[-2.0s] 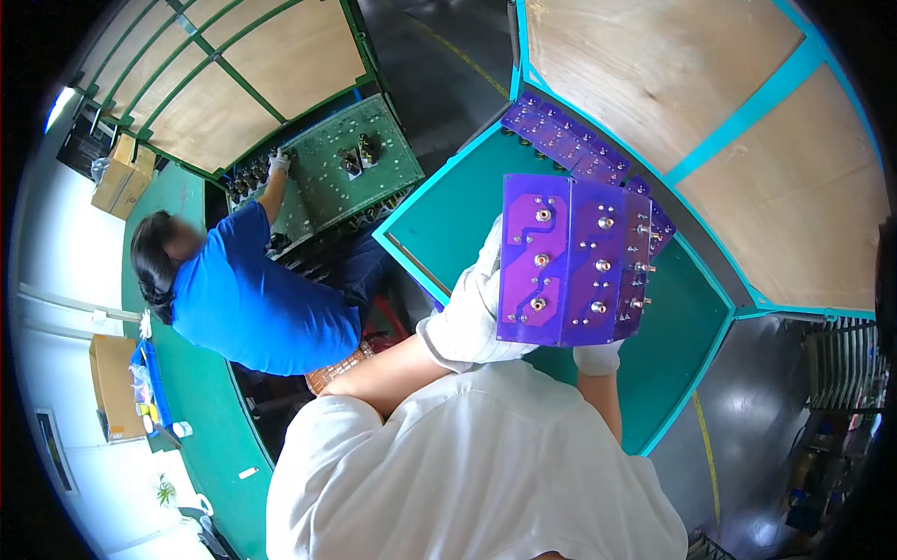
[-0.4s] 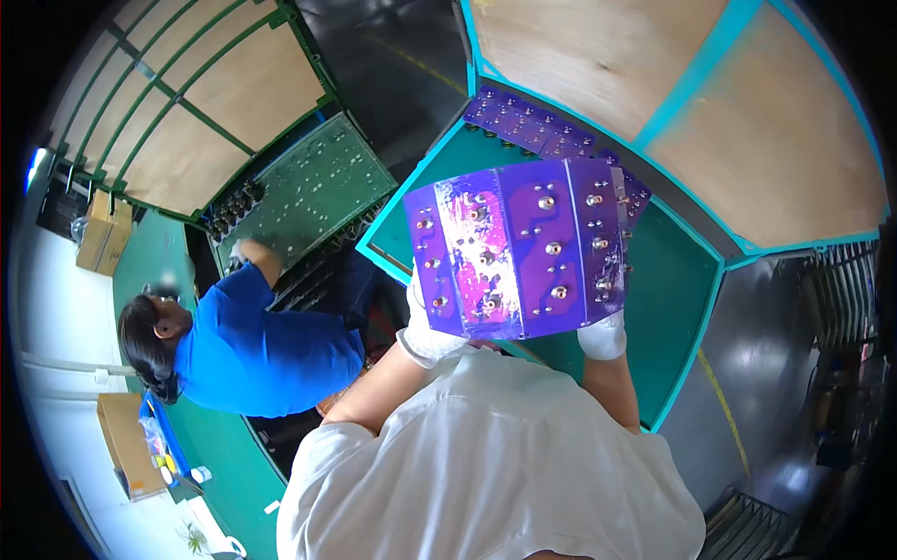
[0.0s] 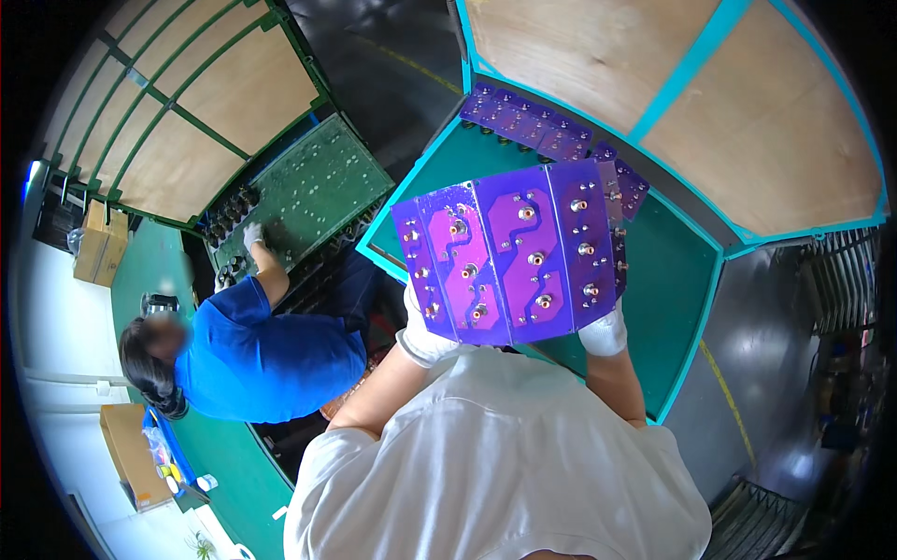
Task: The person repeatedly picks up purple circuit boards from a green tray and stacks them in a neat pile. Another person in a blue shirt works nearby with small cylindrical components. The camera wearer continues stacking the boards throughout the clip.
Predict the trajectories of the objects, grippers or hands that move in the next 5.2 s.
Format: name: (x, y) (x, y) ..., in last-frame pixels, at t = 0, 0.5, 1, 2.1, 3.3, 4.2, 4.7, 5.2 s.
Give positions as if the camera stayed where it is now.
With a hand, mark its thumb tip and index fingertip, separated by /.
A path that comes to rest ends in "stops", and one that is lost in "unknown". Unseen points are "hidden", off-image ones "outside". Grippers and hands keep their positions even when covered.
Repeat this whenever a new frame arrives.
bunch of purple circuit boards: (510, 252) (482, 246) (472, 232) (492, 227) (414, 171) (293, 169) (318, 200) (328, 217)
left hand: (422, 254)/(467, 232) (400, 263)/(426, 239) (386, 266)/(411, 240) (391, 271)/(425, 238) (339, 214)/(349, 192) (260, 214)/(269, 194) (312, 232)/(305, 228) (313, 235)/(320, 249)
right hand: (608, 263)/(590, 232) (574, 249)/(558, 219) (555, 234)/(539, 198) (524, 255)/(530, 210) (450, 155)/(432, 147) (320, 126)/(295, 139) (336, 194)/(337, 191) (337, 202)/(350, 209)

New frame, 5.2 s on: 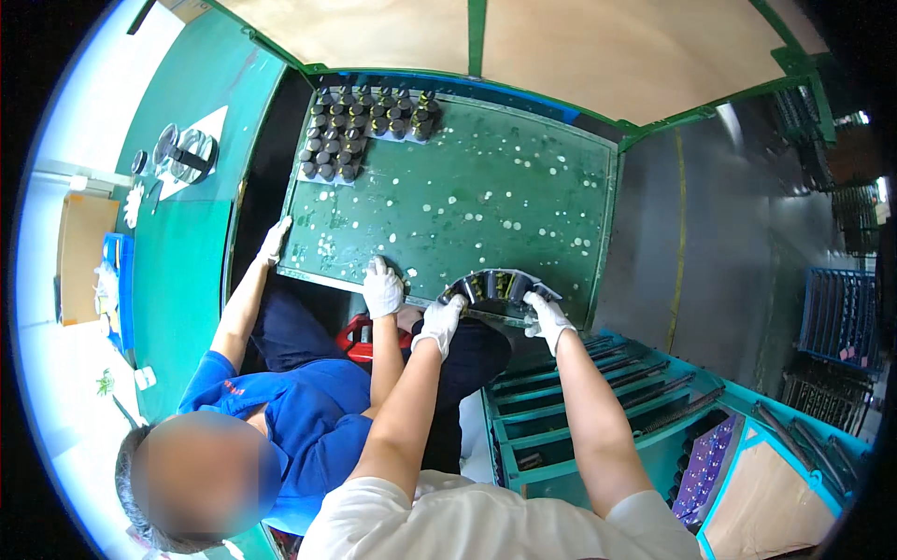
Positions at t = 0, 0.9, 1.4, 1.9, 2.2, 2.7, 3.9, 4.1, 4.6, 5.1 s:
bunch of purple circuit boards: (498, 288) (510, 239) (510, 239) hidden hidden hidden hidden hidden hidden hidden
bunch of purple circuit boards: (711, 455) (711, 455) (711, 455) (711, 455) (711, 455) (701, 451) (680, 469) (648, 482) (617, 509) (609, 487)
left hand: (464, 299)/(452, 303) (541, 391)/(532, 384) (548, 481)/(557, 468) (551, 488)/(559, 480) (552, 493)/(562, 484) (590, 503)/(604, 491) (685, 456)/(688, 426) (652, 485)/(652, 452) (574, 497)/(598, 485) (575, 488)/(596, 479)
right hand: (527, 293)/(527, 304) (514, 429)/(516, 414) (523, 525)/(532, 515) (560, 559)/(568, 555) (575, 540)/(584, 535) (713, 460)/(721, 455) (692, 452)/(703, 449) (661, 475)/(677, 470) (642, 532)/(650, 521) (555, 546)/(574, 542)

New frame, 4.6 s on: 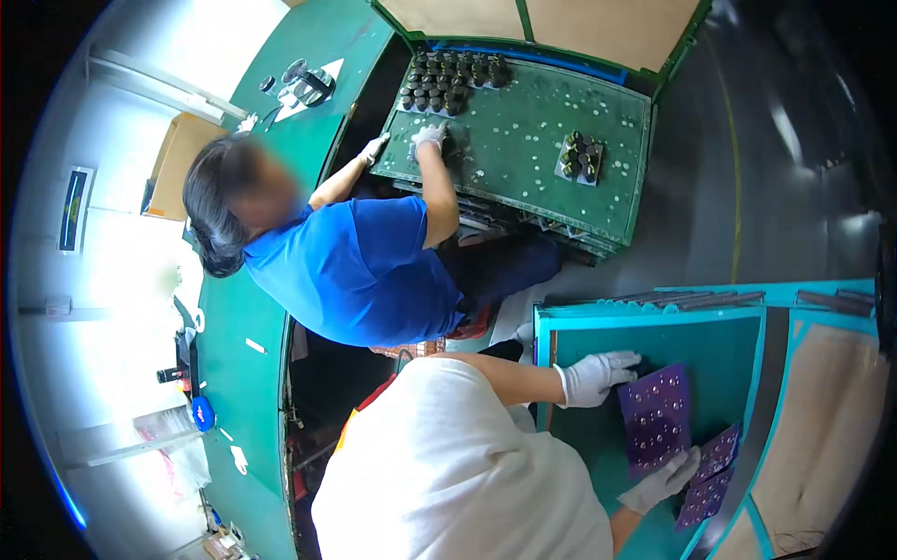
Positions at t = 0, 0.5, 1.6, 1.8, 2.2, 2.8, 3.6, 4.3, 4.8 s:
bunch of purple circuit boards: (656, 420) (651, 403) (669, 432) (677, 455) (647, 505) (633, 544) (669, 413) (582, 190) (558, 167)
left hand: (608, 388)/(635, 374) (610, 378)/(633, 362) (627, 433)/(657, 432) (633, 448)/(659, 448) (615, 488)/(651, 451) (589, 479)/(620, 481) (595, 343)/(629, 340) (546, 216)/(564, 207) (554, 161)/(530, 139)
right hand: (682, 456)/(692, 450) (579, 475)/(601, 475) (642, 443)/(658, 455) (650, 466)/(667, 464) (625, 511)/(652, 508) (598, 554)/outside (669, 477)/(696, 441) (598, 234)/(626, 221) (570, 199)/(560, 196)

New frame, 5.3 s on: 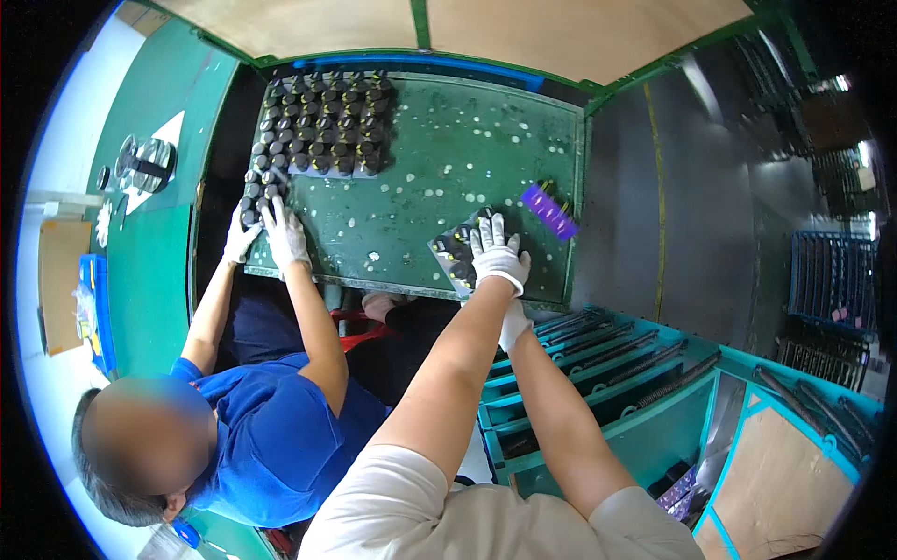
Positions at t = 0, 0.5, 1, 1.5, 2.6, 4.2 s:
bunch of purple circuit boards: (472, 253) (495, 250) (495, 250) hidden hidden hidden
bunch of purple circuit boards: (680, 493) (680, 493) (680, 493) (668, 494) outside outside
left hand: (524, 254)/(515, 232) (544, 336)/(536, 309) (600, 455)/(611, 437) (641, 484)/(661, 466) outside outside
right hand: (476, 302)/(473, 287) (667, 459)/(658, 448) (627, 519)/(632, 527) (639, 506)/(651, 513) outside/(609, 553) outside

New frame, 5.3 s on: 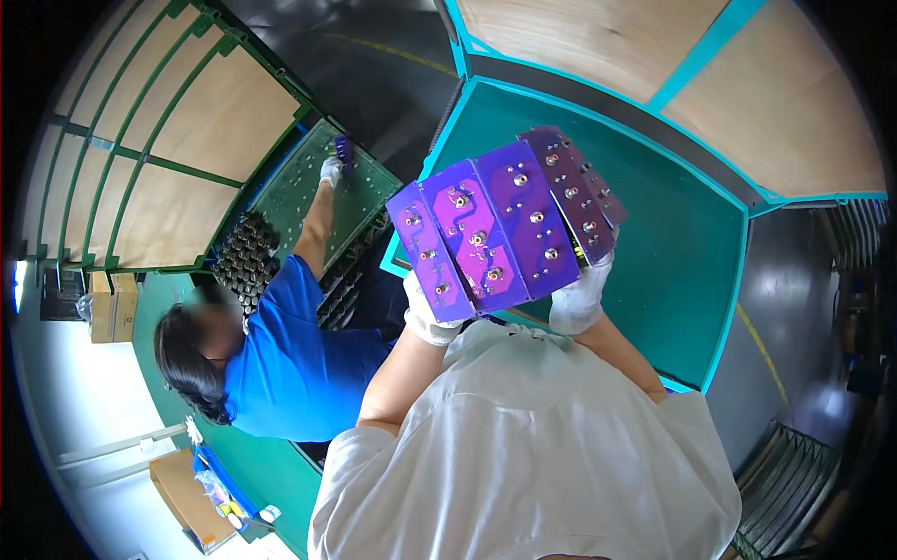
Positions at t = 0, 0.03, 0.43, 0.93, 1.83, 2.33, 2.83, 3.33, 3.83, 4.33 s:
bunch of purple circuit boards: (505, 225) (505, 225) (493, 217) (454, 206) (392, 205) (339, 196) (324, 198) (325, 212) (312, 211) (317, 202)
left hand: (432, 255)/(453, 225) (431, 253)/(453, 223) (414, 246)/(435, 216) (378, 252)/(405, 223) (347, 257)/(372, 232) (324, 246)/(334, 223) (321, 226)/(326, 211) (319, 235)/(342, 214) (319, 221)/(343, 210) (383, 202)/(397, 205)
right hand: (568, 240)/(585, 207) (565, 240)/(585, 206) (546, 231)/(573, 201) (514, 214)/(527, 169) (433, 177)/(408, 155) (353, 186)/(366, 149) (352, 185)/(353, 169) (335, 198)/(348, 185) (325, 192)/(332, 176) (372, 232)/(374, 223)

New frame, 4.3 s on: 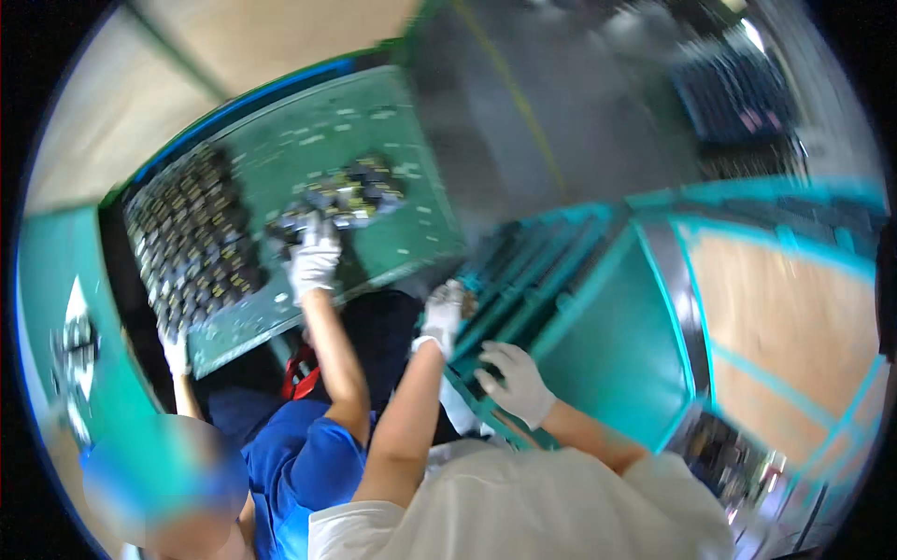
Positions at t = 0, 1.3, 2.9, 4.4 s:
teal-framed hinged tray with plywood underside: (610, 357) (610, 402) (736, 336) (745, 332)
single purple circuit board with capacitors: hidden hidden (462, 331) (476, 358)
left hand: (459, 282)/(464, 285) (392, 449)/(392, 451) (405, 459)/(398, 455) (466, 386)/(474, 379)
right hand: (483, 374)/(487, 360) (588, 482)/(600, 470) (774, 431)/(787, 433) (550, 398)/(554, 383)

